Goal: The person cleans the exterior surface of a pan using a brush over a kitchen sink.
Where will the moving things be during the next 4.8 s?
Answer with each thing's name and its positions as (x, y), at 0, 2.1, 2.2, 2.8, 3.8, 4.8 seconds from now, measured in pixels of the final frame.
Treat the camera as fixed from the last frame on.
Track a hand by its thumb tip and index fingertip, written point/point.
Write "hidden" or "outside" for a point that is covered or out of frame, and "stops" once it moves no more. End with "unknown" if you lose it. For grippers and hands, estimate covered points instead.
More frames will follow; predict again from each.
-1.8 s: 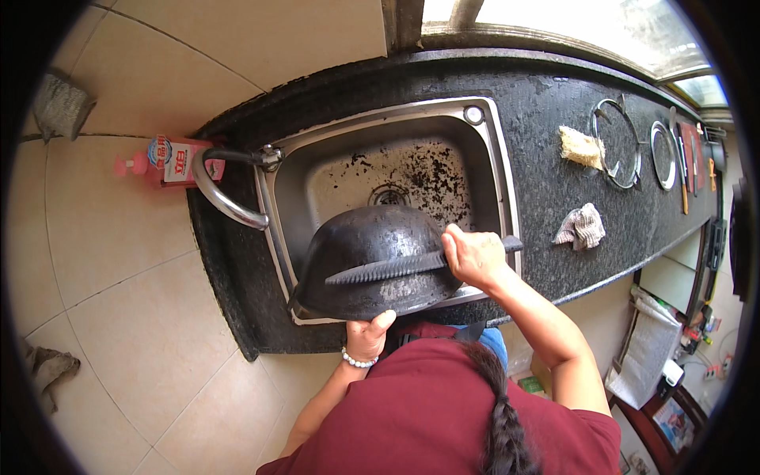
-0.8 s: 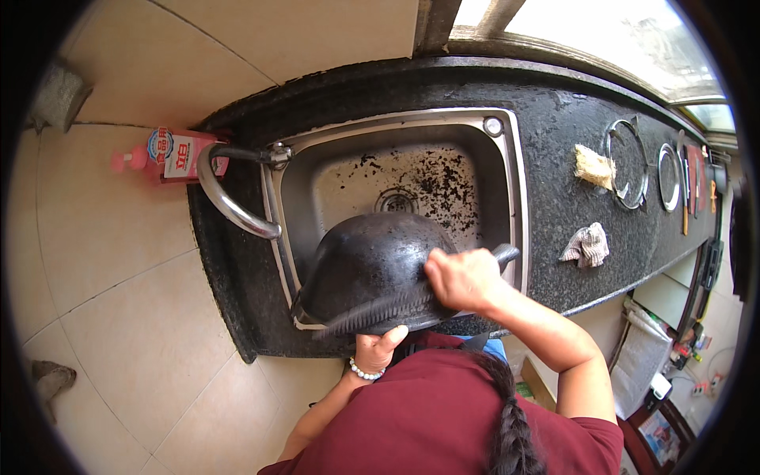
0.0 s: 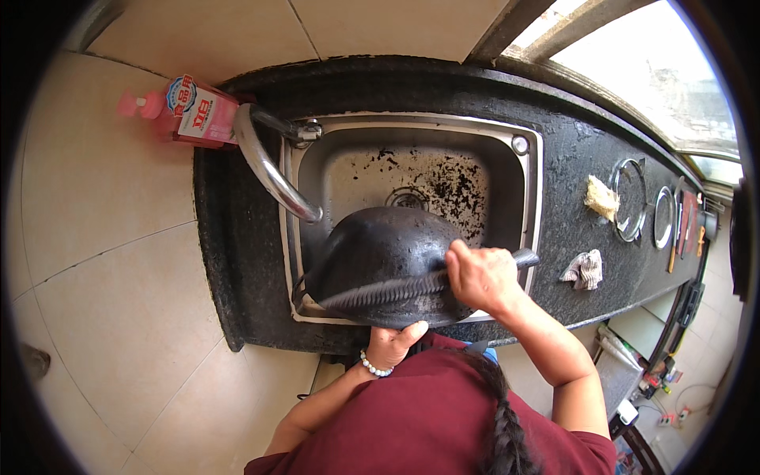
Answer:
black ridged kitchen knife: (427, 283) (422, 318) (419, 314) (430, 272) (418, 327) (422, 316)
right hand: (443, 260)/(458, 265) (444, 296)/(458, 302) (442, 292)/(457, 298) (453, 257)/(465, 265) (436, 305)/(453, 308) (457, 342)/(461, 320)

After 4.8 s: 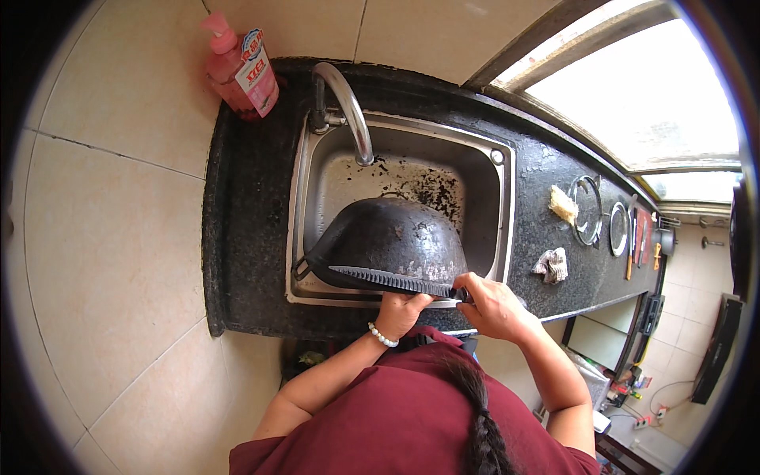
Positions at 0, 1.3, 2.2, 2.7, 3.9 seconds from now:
black wok pan: (386, 245) (383, 241) (384, 244) (396, 246) (400, 254)
black ridged kitchen knife: (425, 286) (416, 257) (421, 253) (430, 253) (439, 278)
left hand: (429, 295)/(432, 279) (429, 278)/(431, 271) (429, 292)/(427, 274) (420, 294)/(418, 277) (369, 292)/(377, 273)
right hand: (459, 309)/(462, 286) (441, 248)/(455, 249) (448, 246)/(457, 248) (458, 274)/(463, 275) (456, 268)/(466, 274)

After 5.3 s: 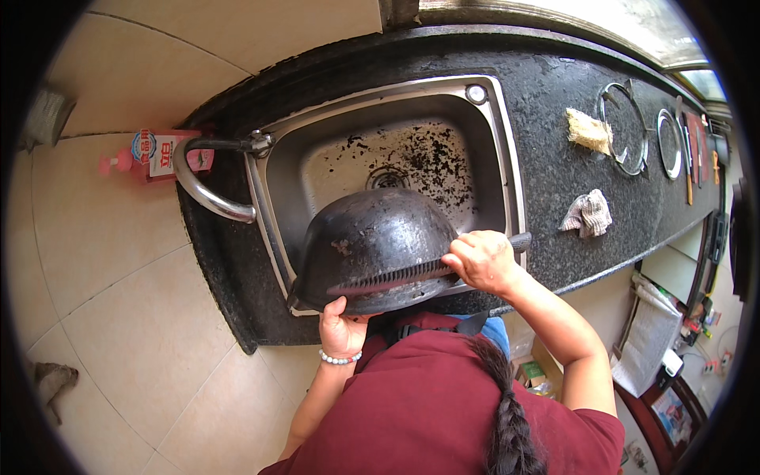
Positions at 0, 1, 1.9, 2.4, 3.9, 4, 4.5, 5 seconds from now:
black ridged kitchen knife: (427, 271) (420, 279) (418, 294) (423, 282) (440, 273) (431, 288) (447, 265) (431, 287)
right hand: (441, 259)/(461, 258) (432, 271)/(454, 268) (429, 284)/(448, 279) (439, 269)/(459, 267) (453, 259)/(469, 255) (443, 275)/(460, 268) (460, 254)/(476, 251) (445, 273)/(461, 270)

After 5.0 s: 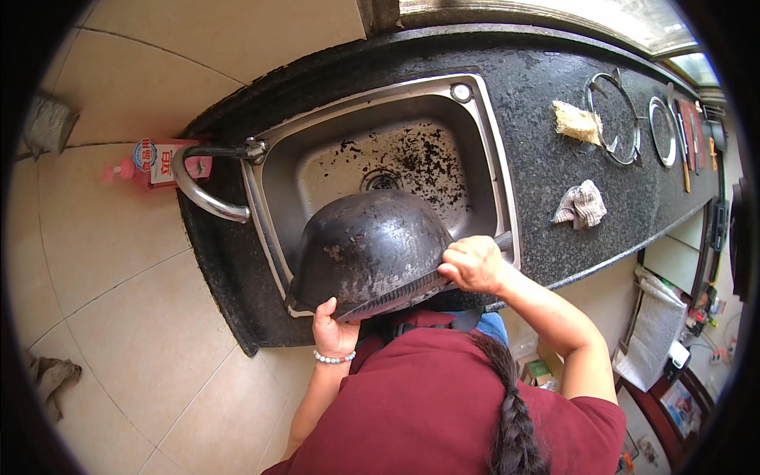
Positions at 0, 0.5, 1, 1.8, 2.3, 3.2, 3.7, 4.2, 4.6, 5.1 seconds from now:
black ridged kitchen knife: (425, 283) (420, 268) (409, 285) (404, 276) (422, 261) (407, 287) (414, 290) (420, 275) (417, 277) (411, 282)
left hand: (329, 297)/(343, 282) (336, 299)/(349, 282) (348, 303)/(362, 285) (322, 296)/(344, 272) (344, 297)/(351, 278) (330, 296)/(343, 285) (330, 289)/(348, 285) (332, 294)/(344, 286) (338, 296)/(348, 283) (340, 298)/(351, 280)
right hand: (438, 269)/(454, 265) (431, 257)/(451, 255) (419, 276)/(442, 275) (424, 268)/(443, 274) (439, 254)/(456, 259) (420, 278)/(440, 276) (427, 276)/(445, 273) (435, 264)/(454, 262) (431, 265)/(450, 263) (424, 272)/(444, 271)

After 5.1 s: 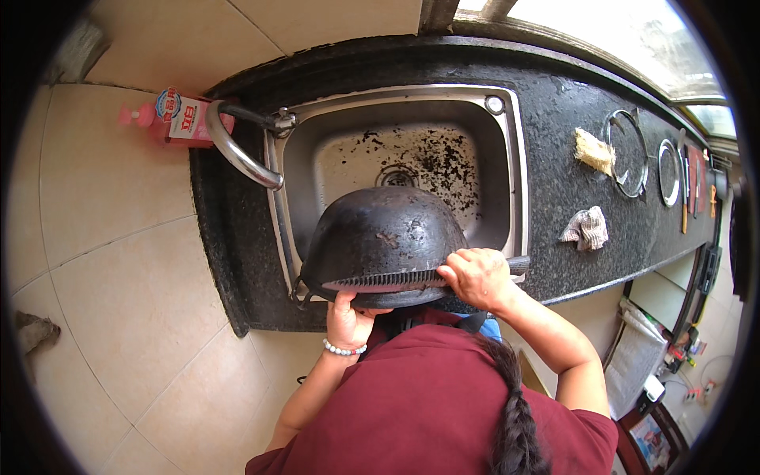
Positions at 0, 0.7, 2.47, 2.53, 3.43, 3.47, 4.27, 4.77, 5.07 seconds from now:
black wok pan: (385, 247) (383, 250) (384, 251) (382, 252) (379, 250) (380, 249) (387, 260) stops
black ridged kitchen knife: (424, 279) (424, 276) (413, 290) (410, 295) (411, 287) (414, 296) (423, 261) (430, 243) (425, 255)
left hand: (349, 286)/(361, 270) (355, 288)/(370, 272) (368, 300)/(366, 275) (367, 304)/(365, 282) (369, 295)/(369, 277) (368, 295)/(367, 279) (369, 310)/(368, 282) stops
right hand: (438, 271)/(457, 272) (438, 269)/(457, 271) (444, 282)/(453, 281) (440, 284)/(450, 286) (437, 277)/(454, 275) (436, 281)/(453, 280) (454, 237)/(462, 244) (450, 229)/(459, 238) (446, 234)/(458, 243)

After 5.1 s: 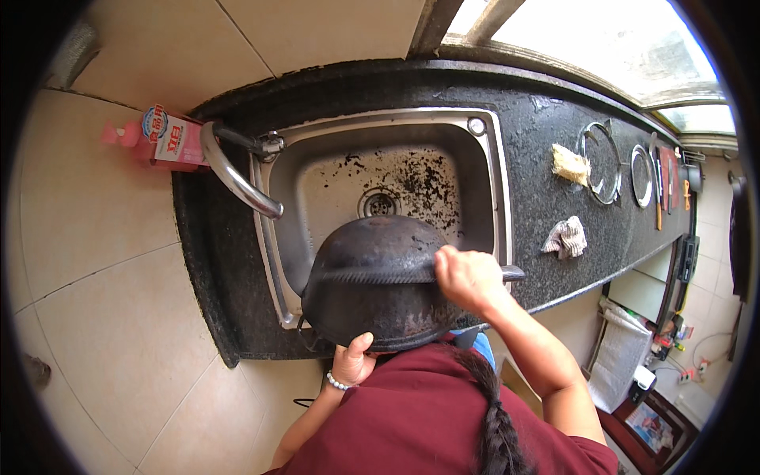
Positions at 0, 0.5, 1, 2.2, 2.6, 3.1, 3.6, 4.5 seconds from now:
black ridged kitchen knife: (416, 275) (412, 300) (405, 288) (406, 276) (416, 267) (423, 255) stops
right hand: (436, 255)/(446, 262) (433, 282)/(447, 286) (431, 258)/(441, 266) (426, 251)/(439, 260) (432, 246)/(444, 256) (440, 241)/(450, 253) (435, 243)/(444, 257) (441, 238)/(449, 253)

